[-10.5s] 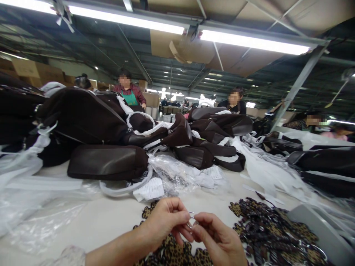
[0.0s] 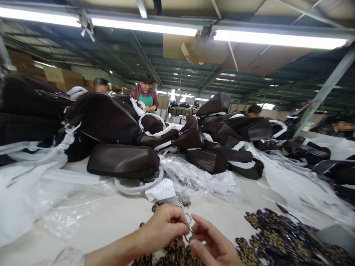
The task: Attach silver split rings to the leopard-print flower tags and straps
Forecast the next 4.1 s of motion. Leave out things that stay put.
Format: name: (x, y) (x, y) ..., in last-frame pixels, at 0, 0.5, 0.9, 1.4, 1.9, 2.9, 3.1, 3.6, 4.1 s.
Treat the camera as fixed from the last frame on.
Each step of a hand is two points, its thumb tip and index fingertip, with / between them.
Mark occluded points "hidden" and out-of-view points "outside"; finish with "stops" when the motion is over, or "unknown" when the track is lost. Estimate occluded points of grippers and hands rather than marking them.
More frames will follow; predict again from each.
silver ring: (188, 233) (182, 251) (189, 249) (190, 240) (193, 244) (213, 232) (216, 235) (209, 238) (211, 239)
leopard-print flower tag: hidden hidden hidden hidden hidden (199, 256) (195, 232) (191, 229) (191, 229)
left hand: (187, 232)/(188, 235) (185, 252)/(183, 250) (187, 246)/(185, 246) (187, 245)/(188, 235) (190, 240)/(187, 227) outside/(199, 255) (196, 240)/(199, 235) (191, 232)/(199, 221) (187, 231)/(201, 221)

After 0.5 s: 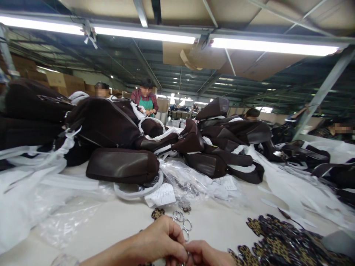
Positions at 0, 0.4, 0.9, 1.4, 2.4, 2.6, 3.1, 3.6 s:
silver ring: (184, 259) (189, 257) (191, 248) (193, 252) (214, 241) (217, 244) (209, 247) (211, 248)
leopard-print flower tag: hidden hidden hidden hidden (201, 265) (196, 239) (192, 236) (192, 236)
left hand: (187, 261)/(184, 259) (189, 255)/(187, 254) (188, 254)/(189, 243) (192, 248)/(188, 235) outside/(201, 264) (197, 248)/(201, 242) (192, 240)/(200, 228) (189, 238)/(203, 227)

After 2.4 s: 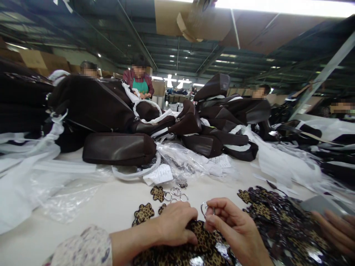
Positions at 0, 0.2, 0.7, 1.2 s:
leopard-print flower tag: (195, 229) (191, 210) (187, 208) (187, 208)
left hand: (200, 246)/(195, 228) (192, 216)/(195, 212) (187, 211)/(195, 200) (184, 210)/(197, 200)
right hand: (206, 215)/(206, 209) (209, 214)/(207, 210) (200, 220)/(201, 214) (201, 218)/(201, 214)

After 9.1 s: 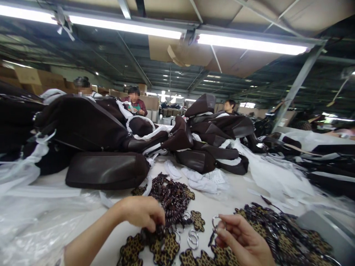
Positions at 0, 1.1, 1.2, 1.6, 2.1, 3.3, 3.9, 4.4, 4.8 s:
silver ring: (219, 224) (228, 228) (230, 227) (218, 232) (216, 229) (215, 232) (215, 226) (227, 220) (225, 224)
leopard-print flower tag: (213, 238) (221, 247) (219, 244) (210, 249) (208, 244) (208, 249) (211, 249) (211, 234) (212, 236)
brown coiled strap: hidden (202, 224) (203, 219) (202, 221) (203, 221) (199, 222) (202, 226) (246, 244) (247, 251)
left hand: (155, 230)/(166, 233) (205, 232)/(204, 228) (208, 220)/(206, 224) (204, 220)/(210, 217) (203, 223)/(215, 223) (198, 226)/(212, 220) (198, 226)/(214, 222) (171, 209)/(185, 217) (168, 210)/(171, 215)
right hand: (221, 226)/(221, 222) (229, 229)/(228, 225) (231, 230)/(230, 225) (218, 235)/(217, 231) (217, 232)/(217, 227) (213, 230)/(213, 229) (215, 223)/(216, 223) (227, 226)/(228, 223) (225, 229)/(225, 224)

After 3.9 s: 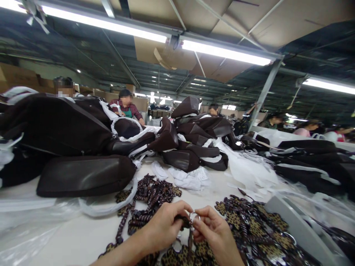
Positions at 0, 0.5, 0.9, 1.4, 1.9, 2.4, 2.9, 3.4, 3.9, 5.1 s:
silver ring: (195, 219) (205, 213) (203, 216) (185, 230) (187, 226) (186, 227) (188, 228) (244, 207) hidden hidden
leopard-print flower tag: (190, 242) (191, 228) (191, 230) hidden hidden hidden hidden (230, 205) hidden hidden
brown coiled strap: (184, 222) (220, 232) (220, 238) hidden hidden hidden hidden (242, 231) hidden hidden
brown coiled strap: hidden hidden (159, 206) (176, 211) (182, 221) (181, 224) (180, 223) (207, 215) hidden hidden
silver ring: hidden (176, 232) (176, 232) (176, 232) (176, 232) (176, 232) (176, 232) (176, 232) (177, 232) (185, 220)
left hand: (180, 222)/(194, 216) (156, 209)/(169, 215) (153, 210)/(156, 215) (175, 211)/(181, 216) (179, 223)/(190, 228) (177, 223)/(188, 224) (178, 222)/(189, 225) (174, 208)/(185, 199) (167, 236)/(172, 232) (186, 219)/(182, 220)
right hand: (195, 217)/(196, 217) (204, 219)/(207, 215) (202, 220)/(203, 217) (188, 231)/(187, 230) (190, 229)/(190, 228) (188, 229)/(189, 230) (185, 229)/(188, 229) (244, 205)/(256, 202) (182, 243)/(180, 245) (185, 226)/(188, 218)

